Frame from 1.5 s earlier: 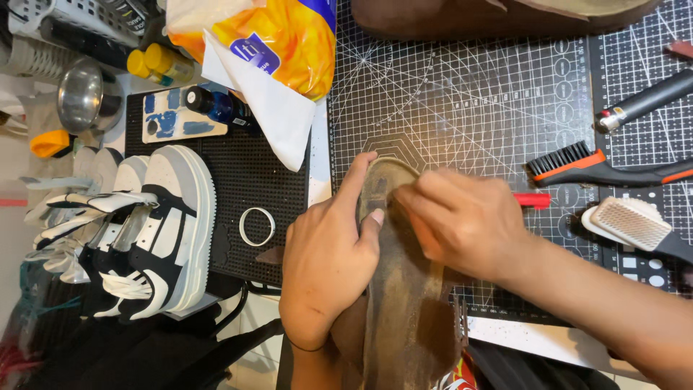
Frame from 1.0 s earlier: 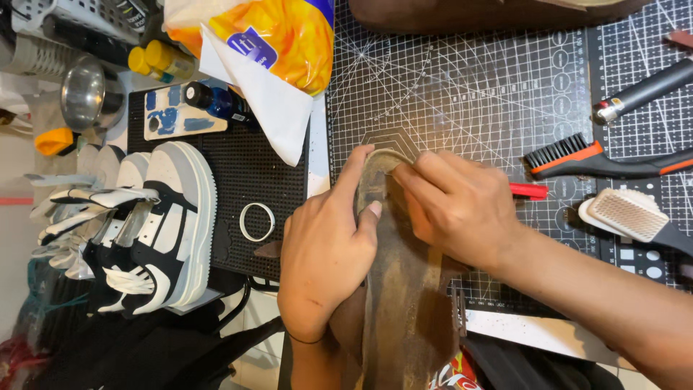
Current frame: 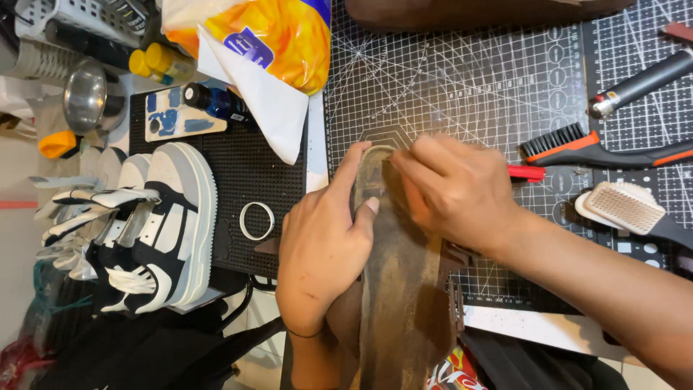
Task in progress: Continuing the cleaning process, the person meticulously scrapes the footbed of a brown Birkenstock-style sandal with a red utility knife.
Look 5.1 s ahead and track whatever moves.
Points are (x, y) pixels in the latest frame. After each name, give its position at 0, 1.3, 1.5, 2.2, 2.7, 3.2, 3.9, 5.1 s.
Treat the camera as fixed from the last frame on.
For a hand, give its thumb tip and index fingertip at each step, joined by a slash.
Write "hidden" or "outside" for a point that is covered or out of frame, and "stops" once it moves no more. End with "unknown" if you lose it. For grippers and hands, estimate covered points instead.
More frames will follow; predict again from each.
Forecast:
brown two-strap sandal: (398, 284) (396, 281) (394, 279) (405, 288) (406, 292) (406, 290) (426, 238) (331, 375)
red utility knife: (524, 172) (538, 190) (533, 189) (530, 187) (529, 193) (532, 180) hidden hidden
left hand: (371, 206)/(366, 141) (370, 207)/(367, 143) (367, 206)/(366, 143) (372, 213)/(369, 147) (373, 214)/(371, 148) (375, 212)/(374, 146) (346, 164)/(308, 103) (231, 343)/(271, 294)
right hand: (406, 162)/(400, 165) (416, 175)/(408, 176) (408, 184)/(407, 187) (408, 184)/(402, 183) (405, 181)/(404, 183) (408, 172)/(405, 174) outside (333, 306)/(337, 298)

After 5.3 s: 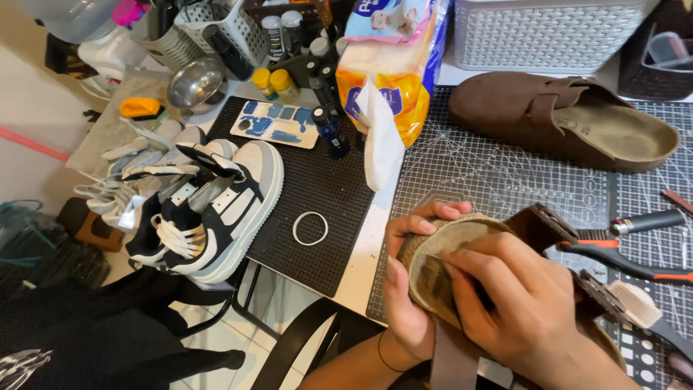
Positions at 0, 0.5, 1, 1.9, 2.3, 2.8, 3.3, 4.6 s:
brown two-strap sandal: (476, 298) (486, 310) (494, 313) (491, 301) (485, 297) (490, 299) stops
red utility knife: hidden hidden (593, 305) (583, 293) (577, 286) (577, 283) (578, 284) (573, 280)
left hand: (392, 266)/(430, 241) (398, 277)/(435, 251) (402, 279)/(442, 250) (403, 265)/(437, 239) (397, 263)/(434, 238) (400, 252)/(436, 231) (398, 255)/(436, 234) (395, 247)/(434, 225)
right hand: (456, 266)/(452, 258) (462, 273)/(456, 268) (461, 297)/(455, 294) (461, 263)/(457, 262) (456, 269)/(456, 272) (455, 260)/(456, 265) (453, 270)/(449, 272) (453, 250)/(448, 254)

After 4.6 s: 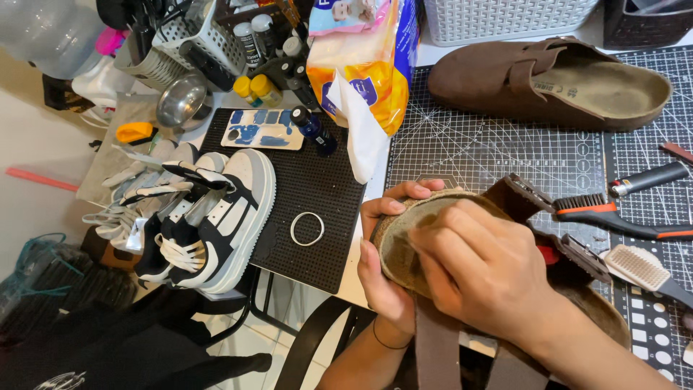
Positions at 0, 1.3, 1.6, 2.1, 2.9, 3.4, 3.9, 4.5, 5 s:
brown two-strap sandal: (466, 284) (462, 282) (461, 285) (465, 286) (466, 290) (469, 288) (437, 282) (433, 264) (441, 284)
red utility knife: (546, 255) (542, 267) (535, 265) (529, 257) (558, 274) (690, 307) outside outside (682, 230)
left hand: (364, 241)/(402, 214) (366, 246)/(399, 218) (362, 250)/(399, 222) (364, 242)/(399, 217) (364, 247)/(399, 219) (356, 239)/(395, 216) (560, 196)/(577, 250) (496, 295)/(482, 296) (560, 351)/(525, 235)
right hand: (422, 238)/(420, 242) (421, 239)/(425, 243) (413, 244)/(417, 246) (408, 247)/(422, 256) (424, 238)/(428, 238) (457, 243)/(461, 241) outside (691, 257)/(645, 250) (607, 270)/(571, 269)

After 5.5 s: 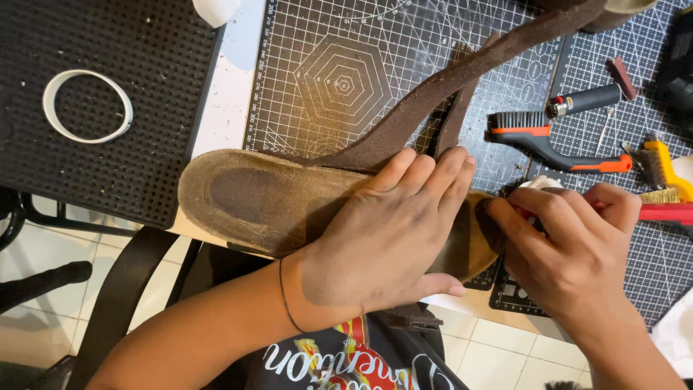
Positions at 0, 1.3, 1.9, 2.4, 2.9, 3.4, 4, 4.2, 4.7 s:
brown two-strap sandal: (338, 214) (339, 213) (338, 212) (338, 218) (344, 218) (352, 217) stops
red utility knife: (644, 211) (640, 187) (636, 186) (646, 202) (651, 194) (658, 183) (649, 173) (654, 177) (659, 194)
right hand: (499, 203)/(494, 208) (518, 217)/(498, 217) (508, 214)/(492, 212) (491, 199)/(489, 199) (515, 204)/(502, 207) (525, 214)/(506, 216) (518, 214)/(505, 211) (509, 197)/(498, 195) (516, 207)/(498, 209)

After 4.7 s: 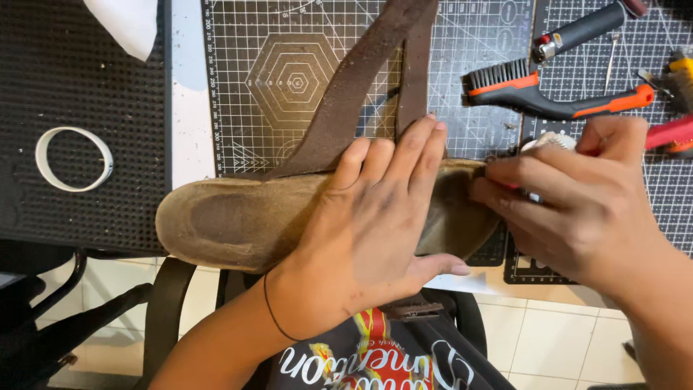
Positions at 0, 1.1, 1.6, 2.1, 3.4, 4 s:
red utility knife: (656, 135) (639, 157) (635, 139) (632, 162) (626, 145) (628, 147)
right hand: (494, 179)/(475, 184) (474, 175)/(474, 188) (502, 180)/(471, 190) (468, 162)/(463, 172) (478, 182)/(478, 200) (495, 198)/(473, 203)

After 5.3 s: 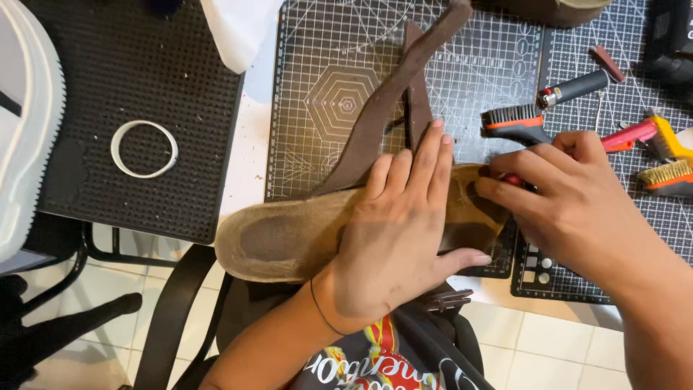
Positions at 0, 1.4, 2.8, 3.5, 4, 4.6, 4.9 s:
red utility knife: (615, 141) (593, 148) (595, 141) (598, 140) (595, 137) (596, 144) (634, 205)
left hand: (490, 256)/(448, 136) (482, 261)/(441, 139) (485, 261)/(444, 138) (484, 261)/(447, 139) (482, 263)/(448, 142) (483, 262)/(447, 141) (470, 236)/(464, 134)
right hand: (504, 192)/(482, 185) (494, 201)/(479, 199) (485, 194)/(474, 185) (484, 192)/(476, 182) (476, 176)/(478, 182) (482, 165)/(471, 175) (615, 169)/(610, 168)

